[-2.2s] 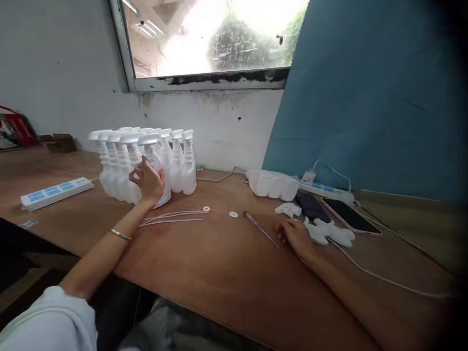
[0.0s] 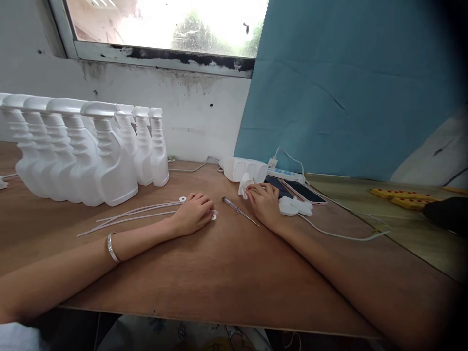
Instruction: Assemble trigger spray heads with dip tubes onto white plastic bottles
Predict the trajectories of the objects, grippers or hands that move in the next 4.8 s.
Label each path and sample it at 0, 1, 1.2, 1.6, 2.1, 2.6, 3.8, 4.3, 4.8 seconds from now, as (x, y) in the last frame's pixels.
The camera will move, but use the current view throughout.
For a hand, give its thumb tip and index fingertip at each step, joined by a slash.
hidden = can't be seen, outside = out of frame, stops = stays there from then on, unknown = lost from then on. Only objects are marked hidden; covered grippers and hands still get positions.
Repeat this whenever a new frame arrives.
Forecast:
white trigger spray head: (246, 186) (204, 220) (202, 223) (202, 225) (202, 225) (206, 237) (210, 245) (213, 270) (216, 269)
left hand: (214, 212)/(212, 214) (220, 210)/(213, 213) (220, 217)/(217, 216) (220, 228)/(218, 219) (219, 227)/(219, 222) (227, 230)/(231, 211) (210, 256)/(210, 228) (205, 258)/(214, 258) (212, 262)/(215, 260)
right hand: (248, 192)/(246, 193) (219, 223)/(218, 208) (219, 221)/(216, 210) (224, 218)/(214, 213) (221, 223)/(212, 214) (211, 243)/(215, 224) (214, 248)/(214, 231) (218, 261)/(221, 258) (217, 256)/(220, 254)

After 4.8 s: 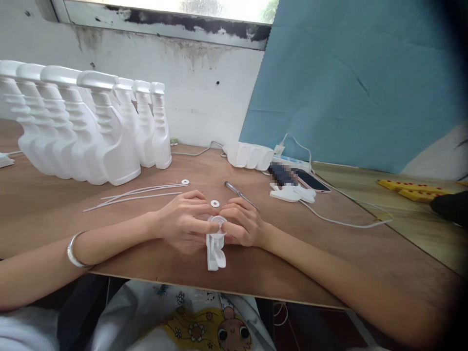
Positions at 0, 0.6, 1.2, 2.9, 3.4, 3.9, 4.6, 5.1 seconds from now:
white trigger spray head: (216, 246) (218, 240) (223, 241) (214, 218) (216, 219) (220, 220) (221, 222) (217, 214)
thin white dip tube: (140, 190) (140, 190) (140, 190) (140, 190) (140, 190) (140, 190) (163, 199) (243, 132)
thin white dip tube: (132, 199) (132, 199) (132, 199) (132, 199) (132, 199) (132, 199) (155, 203) hidden
thin white dip tube: (139, 193) (139, 193) (139, 193) (139, 193) (139, 193) (139, 193) (161, 193) (178, 190)
left hand: (212, 239)/(215, 237) (214, 236)/(216, 224) (219, 252)/(216, 228) (211, 223)/(216, 213) (209, 228)/(217, 213) (211, 227)/(217, 217) (211, 226)/(217, 218) (211, 219)/(218, 205)
right hand: (217, 233)/(220, 232) (219, 225)/(222, 228) (223, 244)/(223, 234) (233, 194)/(233, 193) unknown

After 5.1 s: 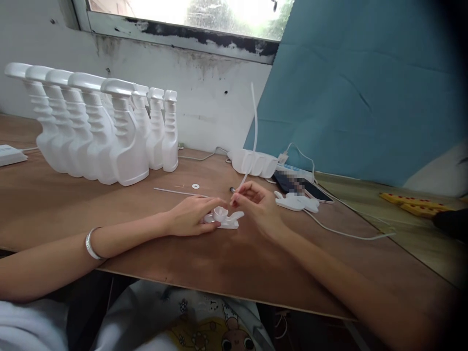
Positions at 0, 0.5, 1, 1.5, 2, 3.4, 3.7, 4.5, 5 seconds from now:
thin white dip tube: (255, 142) (262, 155) (267, 151) (269, 144) (253, 147) (236, 141) (208, 147) (236, 141) (243, 143)
right hand: (234, 194)/(239, 195) (227, 205)/(232, 205) (227, 205)/(232, 205) (227, 207)/(231, 206) (227, 205)/(230, 204) (226, 208)/(226, 204) (225, 211)/(225, 209) (224, 206)/(228, 210) (222, 203)/(228, 209)

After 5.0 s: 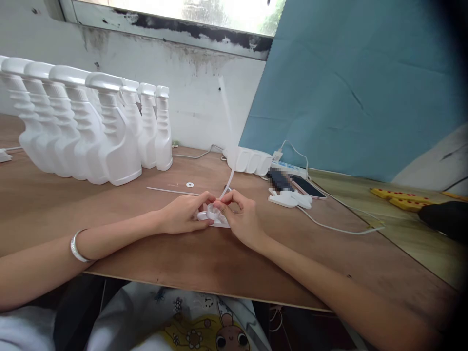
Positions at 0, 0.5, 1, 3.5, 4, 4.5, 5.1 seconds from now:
white trigger spray head: (214, 216) (214, 217) (215, 217) (206, 200) (207, 202) (208, 200) (189, 179)
thin white dip tube: (234, 139) (216, 142) (226, 145) (226, 149) (226, 150) (223, 165) hidden
white plastic bottle: (232, 159) (232, 159) (232, 159) hidden hidden hidden (262, 161)
left hand: (210, 221)/(214, 208) (211, 222)/(214, 207) (212, 222)/(215, 207) (204, 206)/(207, 196) (204, 206)/(206, 199) (205, 205)/(208, 191) (197, 177)/(194, 176)

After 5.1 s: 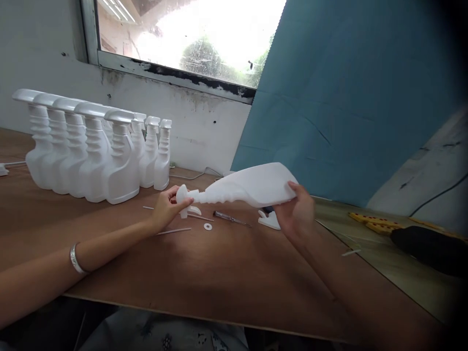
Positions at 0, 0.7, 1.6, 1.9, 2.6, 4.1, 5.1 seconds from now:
white trigger spray head: (186, 200) (180, 203) (178, 200) (178, 201) (181, 201) (184, 203) (192, 173)
white plastic bottle: (250, 186) (235, 197) (233, 200) (234, 197) (237, 199) (237, 208) (237, 202)
left hand: (194, 199)/(191, 197) (189, 194)/(189, 202) (188, 193)/(189, 198) (189, 194)/(190, 198) (191, 195)/(192, 200) (196, 198)/(193, 204) (187, 186)/(196, 191)
right hand: (289, 181)/(288, 179) (253, 210)/(264, 197) (265, 202)/(262, 202) (261, 209)/(264, 198) (263, 203)/(268, 209) (265, 201)/(266, 205) (266, 202)/(261, 208)

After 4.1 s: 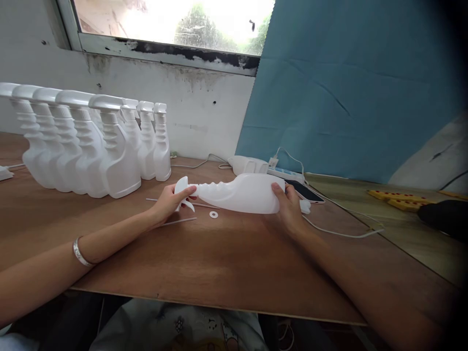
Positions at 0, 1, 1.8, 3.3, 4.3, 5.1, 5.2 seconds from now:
white trigger spray head: (185, 192) (193, 160) (210, 116) (146, 86) (144, 100) (143, 107) (144, 107)
white plastic bottle: (243, 194) (243, 188) (235, 202) (135, 155) (140, 161) (138, 169) (138, 169)
left hand: (197, 187)/(196, 193) (186, 174)/(197, 179) (232, 148)/(222, 147) (163, 113)/(159, 105) (166, 114)/(154, 108) (149, 119)/(146, 105) (153, 121)/(150, 106)
right hand: (274, 184)/(275, 189) (275, 185)/(270, 192) (229, 246)/(250, 211) (235, 226)/(232, 215) stops

